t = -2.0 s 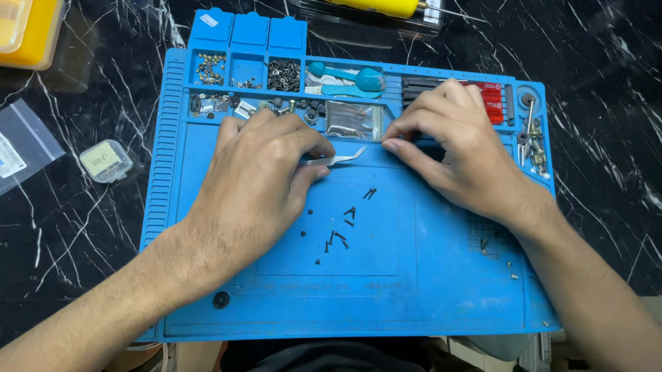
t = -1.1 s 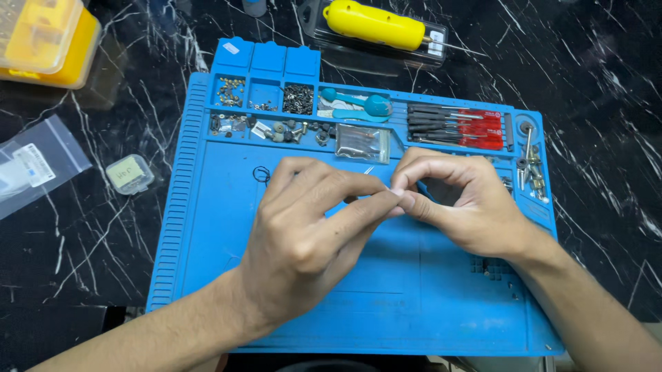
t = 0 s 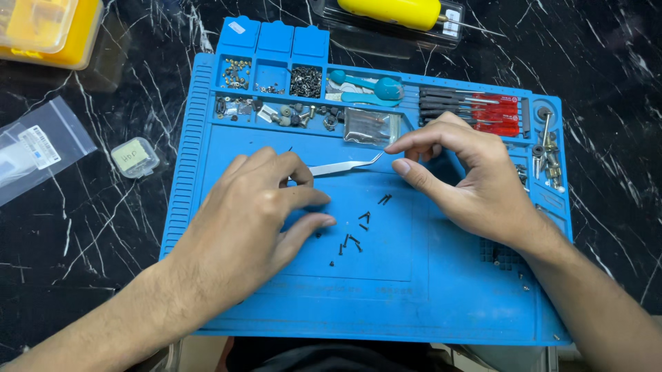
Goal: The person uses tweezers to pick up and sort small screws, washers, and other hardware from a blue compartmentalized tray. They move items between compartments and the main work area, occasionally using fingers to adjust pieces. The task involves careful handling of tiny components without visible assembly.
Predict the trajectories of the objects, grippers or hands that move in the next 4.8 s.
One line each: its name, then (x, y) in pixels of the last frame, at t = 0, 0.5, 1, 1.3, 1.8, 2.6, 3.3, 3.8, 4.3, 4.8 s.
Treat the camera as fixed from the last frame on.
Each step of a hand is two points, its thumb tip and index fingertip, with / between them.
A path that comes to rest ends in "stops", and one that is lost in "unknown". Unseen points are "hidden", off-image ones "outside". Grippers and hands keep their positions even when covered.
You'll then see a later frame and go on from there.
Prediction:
short black screw: hidden hidden (373, 262) (374, 266) (340, 170) hidden hidden hidden hidden hidden
short black screw: (318, 235) (318, 235) (318, 235) (318, 235) (318, 235) hidden hidden (370, 241) (373, 238) hidden
left hand: (332, 221)/(325, 204) (336, 223)/(335, 216) (377, 259)/(370, 259) (378, 261)/(371, 261) (338, 170)/(336, 167) (331, 241)/(330, 228) (328, 226)/(326, 214) (369, 230)/(369, 230) (371, 230)/(368, 223) (303, 70)/(300, 66)
right hand: (398, 167)/(390, 149) (397, 166)/(390, 151) (394, 166)/(389, 152) (394, 165)/(387, 152) (394, 166)/(386, 152) (390, 178)/(387, 169) stops

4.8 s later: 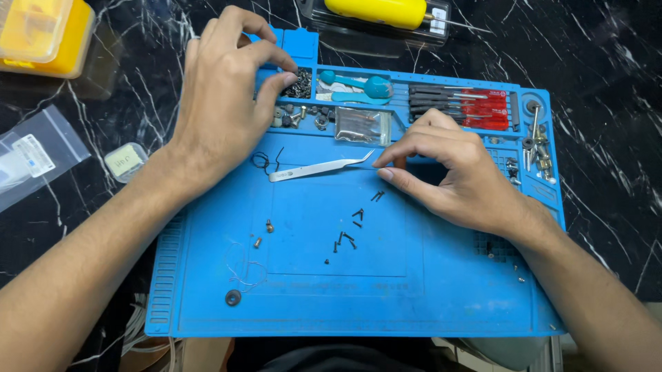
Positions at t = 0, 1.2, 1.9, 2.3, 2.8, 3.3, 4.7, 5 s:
short black screw: (327, 261) (345, 249) (345, 220) (321, 145) hidden hidden hidden hidden
left hand: (291, 72)/(288, 69) (346, 245)/(348, 245) (338, 213)/(352, 221) (312, 142)/(328, 144) (285, 67)/(289, 59) (282, 91)/(287, 75) (386, 195)/(380, 174) (377, 181)/(376, 178)
right hand: (381, 174)/(376, 165) (380, 178)/(375, 169) (380, 180)/(375, 171) (380, 180)/(374, 169) (381, 178)/(377, 167) (381, 178)/(375, 167) (391, 184)/(392, 176) (387, 190)/(387, 183)

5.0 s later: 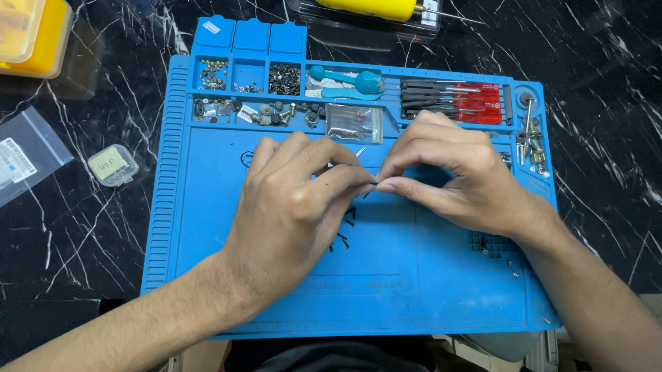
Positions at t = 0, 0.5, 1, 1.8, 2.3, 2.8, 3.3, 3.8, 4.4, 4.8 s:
long black screw: (367, 194) (367, 194) (367, 194) (366, 192) (374, 182) (384, 180) (371, 153) hidden hidden hidden
left hand: (367, 180)/(366, 176) (372, 177)/(378, 181) (287, 75)/(289, 74) (361, 185)/(354, 175) (366, 177)/(364, 177) (379, 179)/(388, 180) (366, 156)/(376, 155) (275, 65)/(273, 68) (361, 215)/(359, 204) (367, 217)/(353, 204)
right hand: (378, 189)/(378, 181) (397, 160)/(391, 138) (386, 166)/(382, 150) (370, 190)/(370, 181) (381, 184)/(376, 177) (399, 165)/(385, 153) (399, 165)/(383, 156) (397, 164)/(383, 158) (372, 180)/(373, 176) (374, 179)/(374, 175)

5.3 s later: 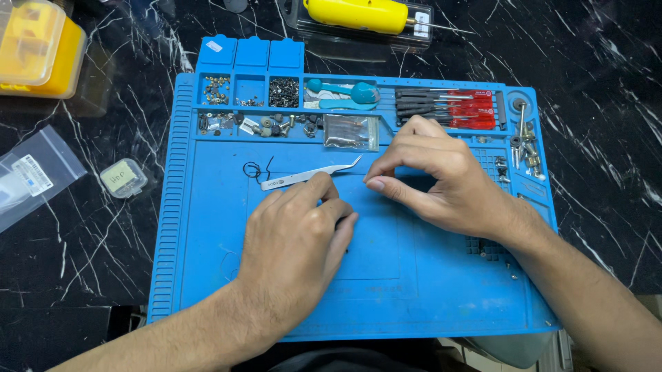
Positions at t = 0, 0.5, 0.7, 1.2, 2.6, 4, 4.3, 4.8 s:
long black screw: hidden hidden hidden hidden (358, 195) hidden hidden (311, 120)
left hand: (352, 216)/(344, 221) (372, 196)/(377, 195) (376, 199)/(380, 197) (368, 194)/(376, 188) (362, 195)/(357, 189) (291, 74)/(283, 74) (300, 104)/(324, 129) (295, 95)/(319, 134)
right hand: (370, 185)/(370, 182) (376, 210)/(365, 199) (376, 207)/(371, 196) (376, 204)/(369, 191) (384, 203)/(391, 193) (369, 201)/(362, 194) stops

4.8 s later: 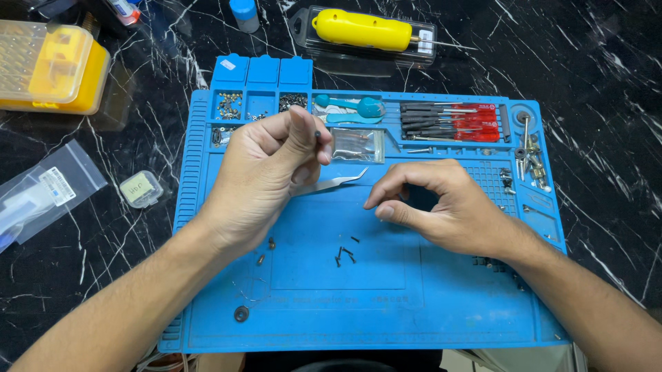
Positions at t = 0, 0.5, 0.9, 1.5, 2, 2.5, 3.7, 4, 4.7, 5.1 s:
long black screw: (355, 239) (355, 239) (355, 239) (358, 241) (361, 208) (346, 192) hidden hidden hidden hidden
long black screw: (348, 251) (348, 251) (348, 251) (348, 251) (348, 251) (348, 251) (348, 251) (348, 251) (336, 207) (328, 175)
left hand: (303, 114)/(326, 148) (304, 85)/(279, 92) (360, 227)/(349, 225) (342, 231)/(341, 235) (351, 203)/(364, 204) (342, 192)/(350, 195) (338, 198)/(342, 191) (355, 258)/(346, 242) (348, 240)/(342, 238) (322, 175)/(338, 169)
right hand: (374, 209)/(369, 206) (374, 207)/(368, 203) (369, 215)/(364, 193) (376, 194)/(368, 178) (383, 186)/(376, 172) (384, 195)/(375, 177) (378, 191)/(374, 184) stops

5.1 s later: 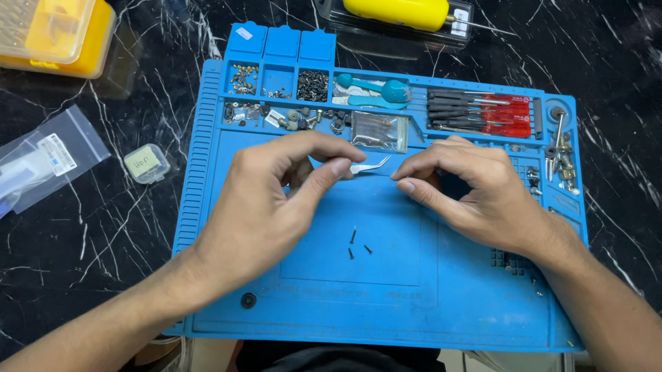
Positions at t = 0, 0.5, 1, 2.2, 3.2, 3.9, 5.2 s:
long black screw: (352, 163) (322, 118) (317, 90) hidden hidden hidden hidden
long black screw: (351, 253) (351, 253) (351, 253) (351, 253) (351, 253) (351, 253) (379, 154)
left hand: (346, 164)/(363, 158) (308, 112)/(328, 118) (311, 87)/(318, 86) (360, 215)/(355, 224) (299, 61)/(301, 64) (345, 251)/(354, 245) (371, 142)/(380, 150)

